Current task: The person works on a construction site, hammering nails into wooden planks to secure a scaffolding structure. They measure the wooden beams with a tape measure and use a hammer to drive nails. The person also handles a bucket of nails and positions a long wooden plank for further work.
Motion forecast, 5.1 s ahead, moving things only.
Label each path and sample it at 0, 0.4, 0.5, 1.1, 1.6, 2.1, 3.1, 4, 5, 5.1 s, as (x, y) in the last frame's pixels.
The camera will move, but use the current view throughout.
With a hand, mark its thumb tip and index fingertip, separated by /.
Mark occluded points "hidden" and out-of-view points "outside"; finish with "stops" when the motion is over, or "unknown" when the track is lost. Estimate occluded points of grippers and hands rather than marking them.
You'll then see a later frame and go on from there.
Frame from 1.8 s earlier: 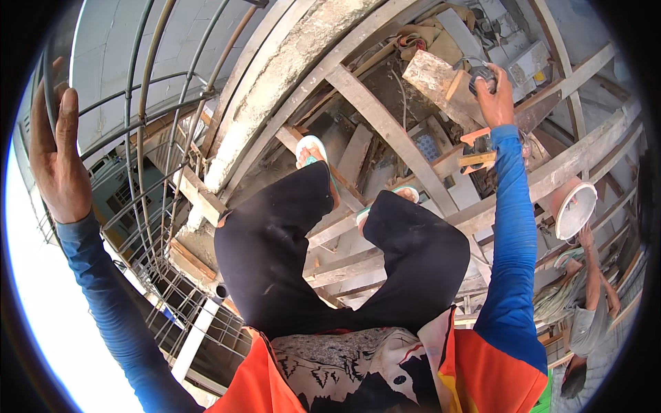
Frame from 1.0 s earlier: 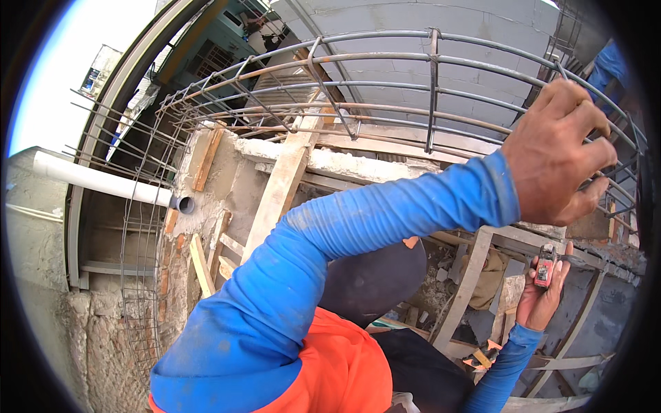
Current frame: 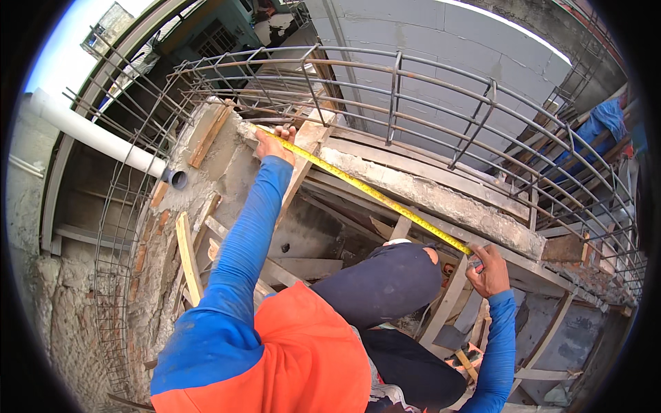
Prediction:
red and black tape measure with yellow blade: (475, 261) (469, 264) (510, 317) outside outside (489, 406) (532, 326) (537, 311) stops
left hand: (262, 128)/(276, 129) (308, 157)/(312, 157) (276, 146)/(279, 145) (271, 156)/(264, 154) (282, 140)/(282, 139) (276, 127)/(278, 125) (263, 122)/(265, 122) (255, 118)/(263, 115) (264, 119)/(263, 114) (267, 116)/(268, 111)
right hand: (469, 269)/(472, 245) (465, 272)/(469, 244) (505, 328)/(513, 301) outside outside (505, 401)/(501, 393) (534, 315)/(527, 324) (547, 298)/(536, 309) stops

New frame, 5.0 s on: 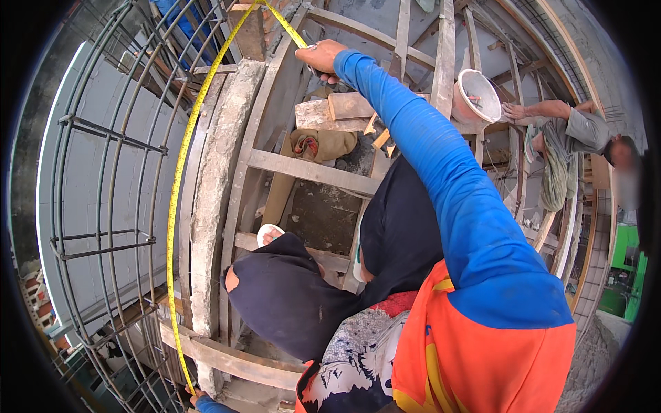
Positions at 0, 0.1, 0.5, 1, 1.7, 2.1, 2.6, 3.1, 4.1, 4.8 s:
red and black tape measure with yellow blade: (316, 66) (320, 67) (320, 66) (323, 65) (320, 63) (313, 63) (365, 58) (405, 61) (428, 70) (351, 52)
left hand: (189, 385)/(186, 385) (185, 383)/(181, 381) (190, 385)/(190, 386) (186, 384)/(189, 389) (187, 384)/(187, 383) (188, 384)/(188, 385) (187, 395)/(184, 391) (183, 406)/(179, 399) (171, 411)/(163, 403) (190, 407)/(186, 399)
right hand: (298, 54)/(316, 67) (299, 55)/(316, 67) (302, 55)/(320, 67) (298, 51)/(317, 66) (294, 53)/(312, 66) (297, 53)/(314, 65) (348, 50)/(363, 62) (395, 57)/(405, 68) (418, 67)/(423, 76) (334, 45)/(346, 54)

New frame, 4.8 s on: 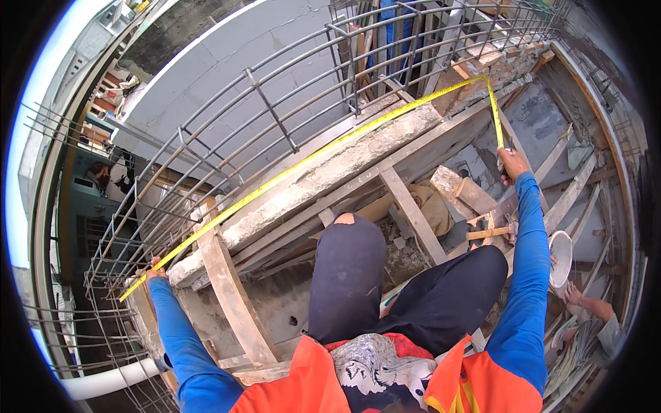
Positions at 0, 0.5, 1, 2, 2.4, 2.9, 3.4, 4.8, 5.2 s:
red and black tape measure with yellow blade: (503, 160) (504, 155) (508, 166) (480, 153) (481, 151) (483, 152) (492, 163) (493, 281) (498, 278)
left hand: (148, 268)/(153, 262) (163, 268)/(165, 264) (179, 259)/(178, 256) (165, 255)/(166, 248) (164, 255)/(166, 247) (164, 253)/(167, 246) (163, 259)/(167, 251) (517, 214)/(520, 205) (507, 251)/(508, 259)
right hand: (497, 146)/(499, 159) (502, 134)/(505, 149) (502, 146)/(503, 158) (475, 135)/(476, 148) (475, 133)/(476, 147) (476, 134)/(478, 148) (488, 148)/(488, 160) (482, 289)/(501, 254) (499, 280)/(517, 269)

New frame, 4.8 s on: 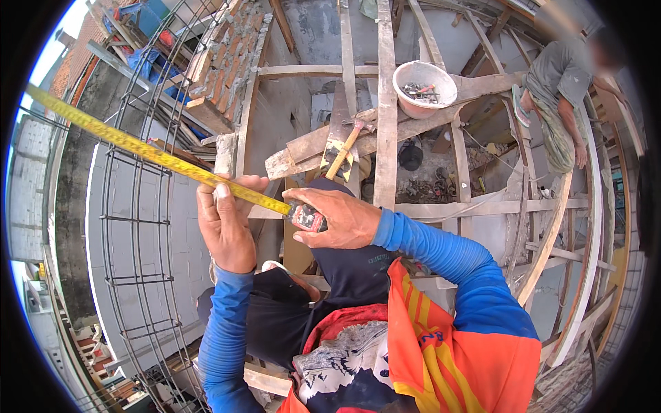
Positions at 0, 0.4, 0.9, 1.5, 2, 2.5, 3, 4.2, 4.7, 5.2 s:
red and black tape measure with yellow blade: (307, 217) (323, 201) (271, 184) (145, 205) (153, 207) (145, 210) (258, 195) (291, 159) (295, 168) (302, 168)
wooden-handled hammer: (346, 148) (346, 148) (346, 148) (346, 150) (352, 131) (417, 94) stops
long whitish wooden plank: (595, 201) (595, 201) (595, 201) (595, 201) (595, 201) (595, 201) (595, 201) (595, 201) (592, 265) (602, 317)
left hand: (209, 195)/(215, 180) (290, 186)/(319, 176) (241, 165)/(266, 161) (155, 204)/(149, 191) (167, 206)/(160, 197) (159, 210)/(154, 197) (273, 199)/(254, 183) (299, 163)/(296, 156) (300, 176)/(298, 159) (308, 181)/(304, 163)
right hand: (299, 238)/(290, 193) (313, 208)/(337, 169) (344, 175)/(351, 155) (338, 160)/(357, 158) (345, 142)/(359, 139) (412, 95)/(421, 100) (343, 136)/(343, 122) (559, 281)/(555, 304) (517, 376)/(509, 363) (513, 395)/(512, 386)

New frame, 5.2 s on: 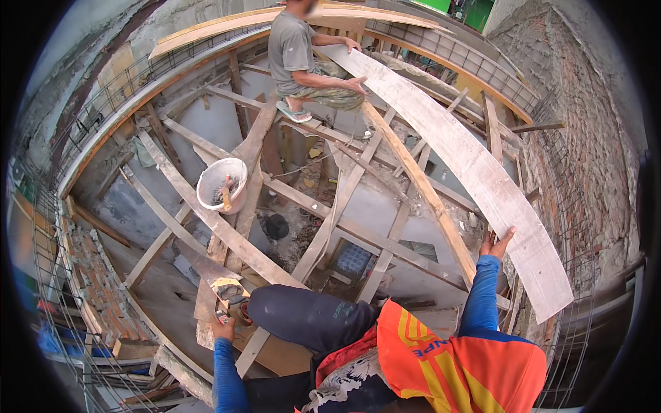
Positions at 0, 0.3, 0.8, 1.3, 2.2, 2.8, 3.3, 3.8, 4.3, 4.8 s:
red and black tape measure with yellow blade: (222, 316) (219, 309) (206, 291) (211, 288) (359, 245) (540, 288) (547, 309) (554, 335) (542, 337) (533, 365)
long whitish wooden plank: (460, 150) (508, 152) (480, 162) (484, 175) (551, 179) (546, 189) (526, 176) (481, 176) (463, 177) (429, 179)
left hand: (234, 319)/(219, 311) (227, 313)/(214, 305) (219, 293)/(213, 286) (221, 294)/(215, 288) (378, 240)/(381, 237) (563, 307)/(547, 271) (590, 344)/(574, 285) (591, 335)/(575, 300) (580, 333)/(554, 310) (570, 340)/(548, 317)
right hand: (516, 232)/(510, 230) (527, 200)/(522, 200) (526, 206)/(518, 208) (516, 221)/(508, 221) (530, 191)/(524, 189) (514, 167)/(515, 163) (461, 133)/(471, 122) (398, 136)/(405, 125) (413, 150)/(409, 136) (435, 144)/(415, 138)

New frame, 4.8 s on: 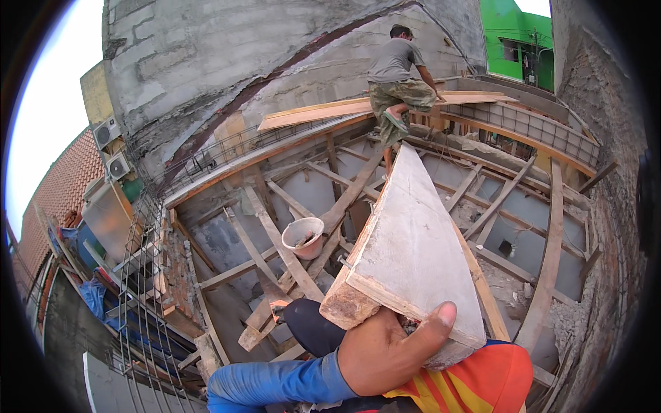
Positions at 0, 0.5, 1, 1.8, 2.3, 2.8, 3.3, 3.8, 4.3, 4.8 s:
red and black tape measure with yellow blade: (409, 324) hidden hidden hidden (172, 353) hidden hidden hidden hidden hidden
long whitish wooden plank: (408, 217) (395, 231) (379, 249) (338, 243) (261, 267) (298, 311) (313, 309) (322, 302) (308, 312) (327, 305)
left hand: (449, 304)/(446, 293) (411, 315)/(406, 297) (366, 347)/(350, 321) (234, 335)/(226, 308) (169, 323)/(178, 333) (227, 391)/(235, 401) outside outside outside outside
right hand: (442, 200)/(429, 198) (436, 192)/(421, 192) (419, 195)/(404, 195) (397, 197)/(380, 194) (317, 230)/(308, 233) (322, 292)/(323, 298) (322, 301)/(328, 300) (314, 282)/(328, 279) (319, 259)/(320, 249) (363, 251)/(368, 261)

